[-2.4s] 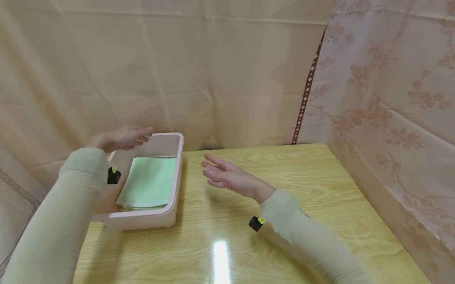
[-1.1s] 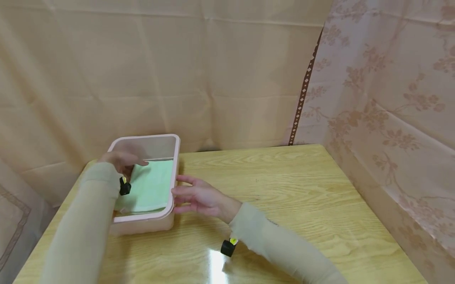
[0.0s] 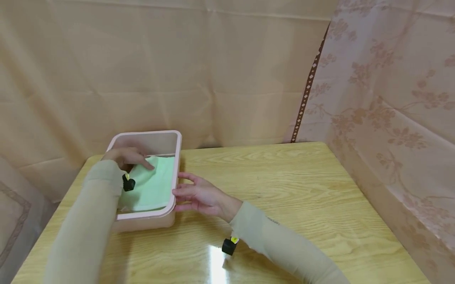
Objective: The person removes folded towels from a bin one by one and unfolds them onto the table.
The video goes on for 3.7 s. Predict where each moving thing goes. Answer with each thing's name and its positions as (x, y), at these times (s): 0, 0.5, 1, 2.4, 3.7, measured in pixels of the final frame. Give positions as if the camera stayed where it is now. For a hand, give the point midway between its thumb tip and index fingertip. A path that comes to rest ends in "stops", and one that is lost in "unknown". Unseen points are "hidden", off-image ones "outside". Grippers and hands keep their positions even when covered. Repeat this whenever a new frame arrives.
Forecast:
light green towel: (149, 185) (150, 184) (149, 183) (148, 167) (204, 136)
left hand: (152, 169) (157, 168) (152, 168) (151, 148) (191, 104)
right hand: (174, 183) (175, 184) (175, 184) (174, 177) (224, 128)

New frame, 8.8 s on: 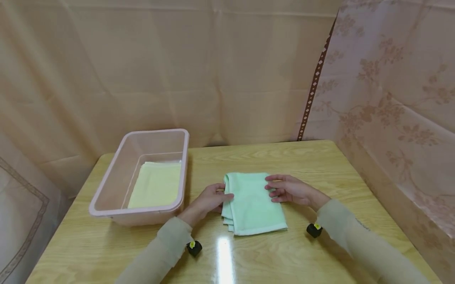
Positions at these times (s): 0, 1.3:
left hand: (233, 192) (273, 188)

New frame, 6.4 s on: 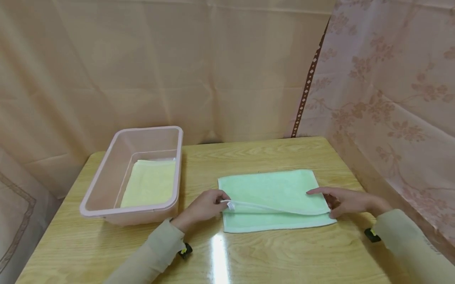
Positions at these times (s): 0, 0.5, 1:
left hand: (231, 204) (232, 201) (237, 179)
right hand: (318, 204) (319, 192) (320, 168)

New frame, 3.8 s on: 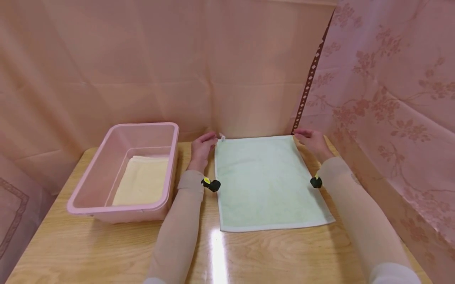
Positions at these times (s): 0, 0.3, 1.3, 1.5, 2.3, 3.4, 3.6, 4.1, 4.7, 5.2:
light green towel: (266, 181) (266, 181) (263, 181) (263, 182) (268, 182) (302, 183) (303, 182) stops
left hand: (217, 135) (221, 133) (246, 177) (245, 180) (254, 183) (292, 184) unknown
right hand: (295, 133) (291, 136) (269, 160) (266, 161) (272, 162) (307, 163) (308, 162) (309, 163) (310, 170) (308, 163)

